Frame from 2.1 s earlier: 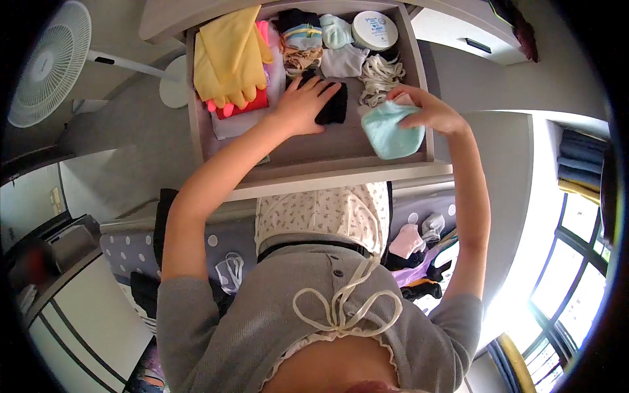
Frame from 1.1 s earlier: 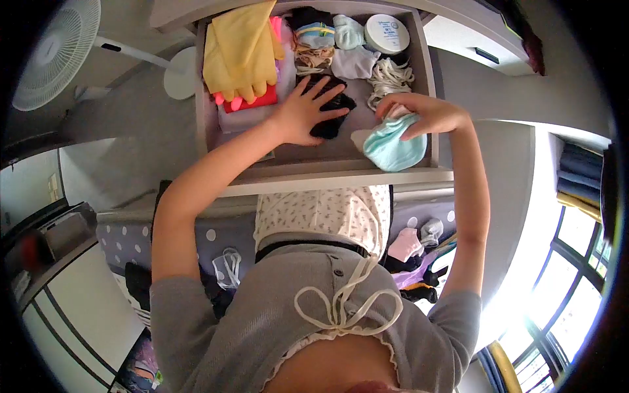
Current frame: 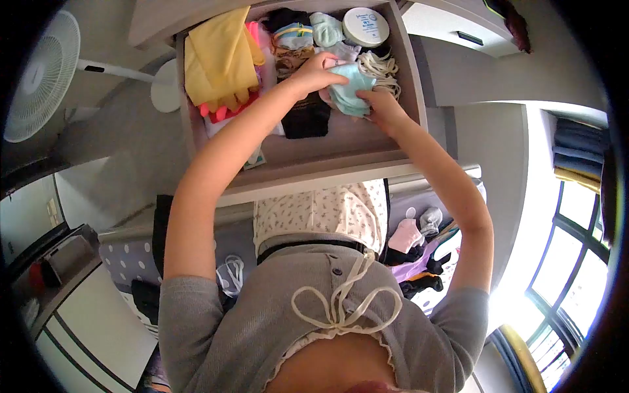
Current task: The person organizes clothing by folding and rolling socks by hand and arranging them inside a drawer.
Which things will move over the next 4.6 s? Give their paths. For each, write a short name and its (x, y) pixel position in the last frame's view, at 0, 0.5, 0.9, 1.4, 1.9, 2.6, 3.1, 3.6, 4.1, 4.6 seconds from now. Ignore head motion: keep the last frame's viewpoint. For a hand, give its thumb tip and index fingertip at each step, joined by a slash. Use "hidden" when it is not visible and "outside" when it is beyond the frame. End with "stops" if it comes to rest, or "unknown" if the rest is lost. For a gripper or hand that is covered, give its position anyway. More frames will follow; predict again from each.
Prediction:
mint green folded sock bundle: (351, 88) (351, 91) (342, 29) (335, 27) (327, 26) stops
small black folded sock bundle: hidden hidden hidden hidden hidden (440, 289) (440, 289) (427, 284) (424, 308) (404, 187)
left hand: (348, 80)/(341, 66) (342, 86)/(337, 62) (333, 18)/(334, 1) (320, 17)/(329, 4) (312, 23)/(315, 6) (331, 31)/(333, 9) (328, 29)/(334, 9) (362, 90)/(366, 80) (369, 125)/(372, 119) (388, 213)/(407, 169)
right hand: (356, 91)/(352, 89) (354, 94)/(358, 92) (349, 35)/(357, 29) (347, 32)/(355, 19) (334, 35)/(344, 24) (406, 242)/(405, 235) (426, 294)/(431, 295) (419, 294)/(419, 291) (427, 308)/(428, 307) (423, 198)/(419, 169)

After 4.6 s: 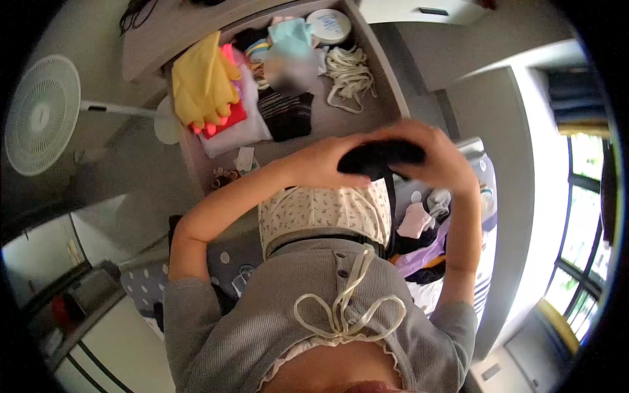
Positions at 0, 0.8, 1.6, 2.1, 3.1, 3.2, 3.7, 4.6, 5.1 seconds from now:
small black folded sock bundle: (379, 157) (310, 83) (311, 82) (309, 75) stops
black sock: (433, 281) (433, 281) (433, 281) (433, 281) (423, 279) (422, 278) (490, 295) (409, 125) (393, 116)
black sock: (414, 298) (414, 298) (414, 298) (414, 298) (418, 288) (416, 286) (481, 298) (366, 136) (389, 136)
left hand: (368, 185)/(379, 139) (308, 111)/(303, 110) (302, 114)/(287, 83) (305, 125)/(304, 89) unknown
right hand: (402, 164)/(386, 134) (309, 68)/(292, 49) (304, 84)/(292, 65) (490, 233)/(489, 223) (442, 285)/(443, 280) (443, 277)/(441, 281) (484, 306)/(485, 299) (417, 142)/(417, 119) (411, 110)/(413, 81)

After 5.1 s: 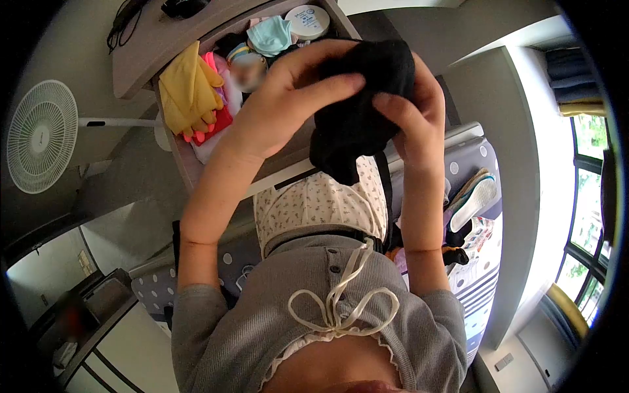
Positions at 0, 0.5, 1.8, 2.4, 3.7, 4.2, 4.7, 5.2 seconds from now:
black sock: (366, 106) (361, 105) (296, 118) (316, 109) (296, 145) (303, 150) (301, 139) (288, 139)
black sock: (344, 128) (341, 141) (281, 123) (267, 128) (228, 125) stops
left hand: (359, 84)/(361, 48) (348, 140)/(350, 125) (291, 135)/(287, 115) (262, 122)/(267, 119) (279, 147)/(274, 130) (297, 157)/(281, 121) (259, 137)/(253, 130) (278, 118)/(261, 106)
right hand: (372, 98)/(374, 67) (401, 36)/(386, 21) (316, 129)/(325, 118) (347, 104)/(348, 98) (280, 133)/(289, 122) (286, 135)/(293, 128) (320, 103)/(324, 99) (285, 97)/(287, 84)

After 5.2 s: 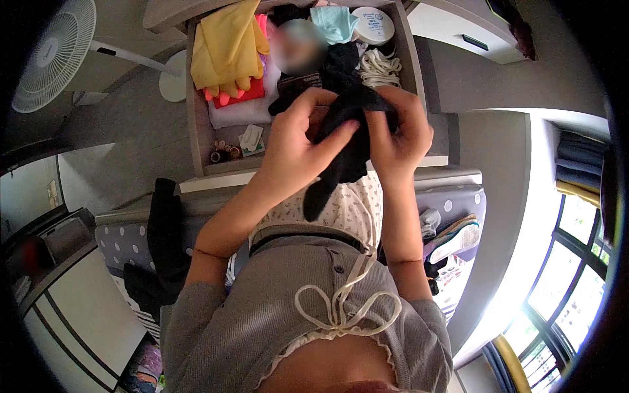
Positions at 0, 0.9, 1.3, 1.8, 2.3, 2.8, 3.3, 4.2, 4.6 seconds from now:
black sock: (344, 142) (325, 131) (332, 130) (329, 133) (338, 130) (343, 132) (337, 156) (322, 163) (318, 160)
left hand: (352, 122)/(337, 101) (313, 86)/(315, 82) (325, 137)/(308, 95) (309, 146)/(305, 95) (317, 148)/(314, 99) (322, 122)/(328, 117) (344, 148)/(339, 128) (268, 168)/(253, 149) (268, 159)/(263, 138)
right hand: (366, 103)/(376, 92) (345, 152)/(336, 121) (359, 159)/(359, 147) (365, 174)/(359, 150) (344, 150)/(351, 141) (354, 129)/(364, 121) (348, 150)/(354, 134) (388, 164)/(396, 139) (378, 138)/(373, 124)

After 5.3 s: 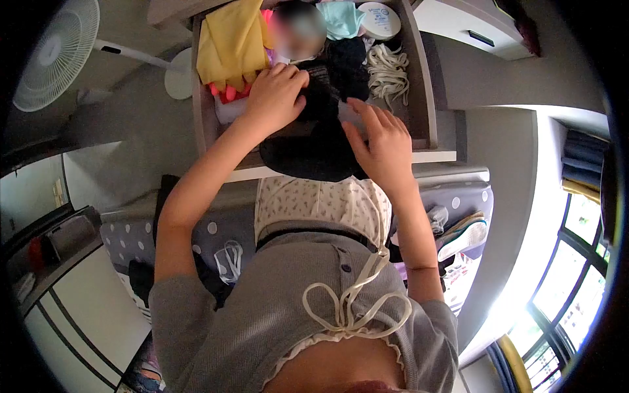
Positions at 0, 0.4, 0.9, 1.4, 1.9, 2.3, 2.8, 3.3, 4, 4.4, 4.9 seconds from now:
black sock: (313, 157) (313, 157) (313, 157) (325, 160) (336, 163) (344, 165) (352, 155) (351, 148) (360, 153) (365, 156) (357, 163)
black sock: (314, 103) (336, 44) (333, 81) (339, 153) (337, 155) (340, 153) (348, 146) (347, 141) (358, 143) (363, 151) (355, 158)
left hand: (302, 92)/(301, 77) (342, 28)/(339, 18) (271, 46)/(285, 19) (288, 131)/(296, 130) (290, 132)/(292, 129) (278, 148)/(273, 139) (277, 124)/(281, 106) (272, 82)/(297, 72) (328, 151)/(351, 121) (322, 156)/(365, 130) (334, 176)/(370, 155)
right hand: (348, 126)/(359, 101) (337, 63)/(345, 46) (412, 88)/(400, 60) (407, 153)/(404, 147) (392, 152)/(403, 144) (399, 160)/(413, 152) (423, 163)/(438, 136) (433, 180)/(417, 141) (388, 162)/(372, 143) (397, 153)/(373, 140) (376, 164)/(367, 149)

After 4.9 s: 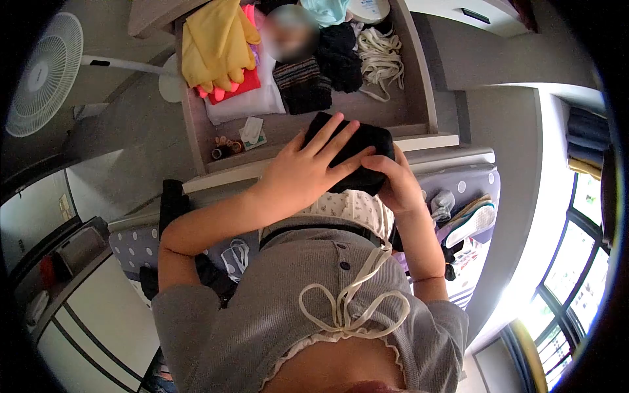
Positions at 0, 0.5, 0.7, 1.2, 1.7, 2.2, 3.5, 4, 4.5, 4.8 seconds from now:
black sock: (352, 155) (338, 125) (343, 61) (344, 60) (335, 52) stops
black sock: (350, 150) (336, 120) (341, 57) (343, 56) (333, 47) stops
black sock: hidden hidden hidden hidden hidden (429, 276) (524, 274) (370, 92) (312, 96) (288, 89)
black sock: hidden hidden hidden hidden hidden hidden (537, 274) (461, 162) (376, 119) (359, 105)
left hand: (328, 172)/(365, 147) (319, 100)/(315, 87) (332, 34)/(326, 21) (340, 52)/(345, 34) (346, 70)/(359, 43) unknown
right hand: (371, 156)/(361, 140) (369, 138)/(366, 109) (363, 80)/(358, 73) (348, 68)/(357, 66) (406, 170)/(407, 161) (456, 268)/(463, 274) (545, 287)/(544, 285) (503, 94)/(492, 88) (352, 58)/(364, 46) (360, 71)/(359, 52)

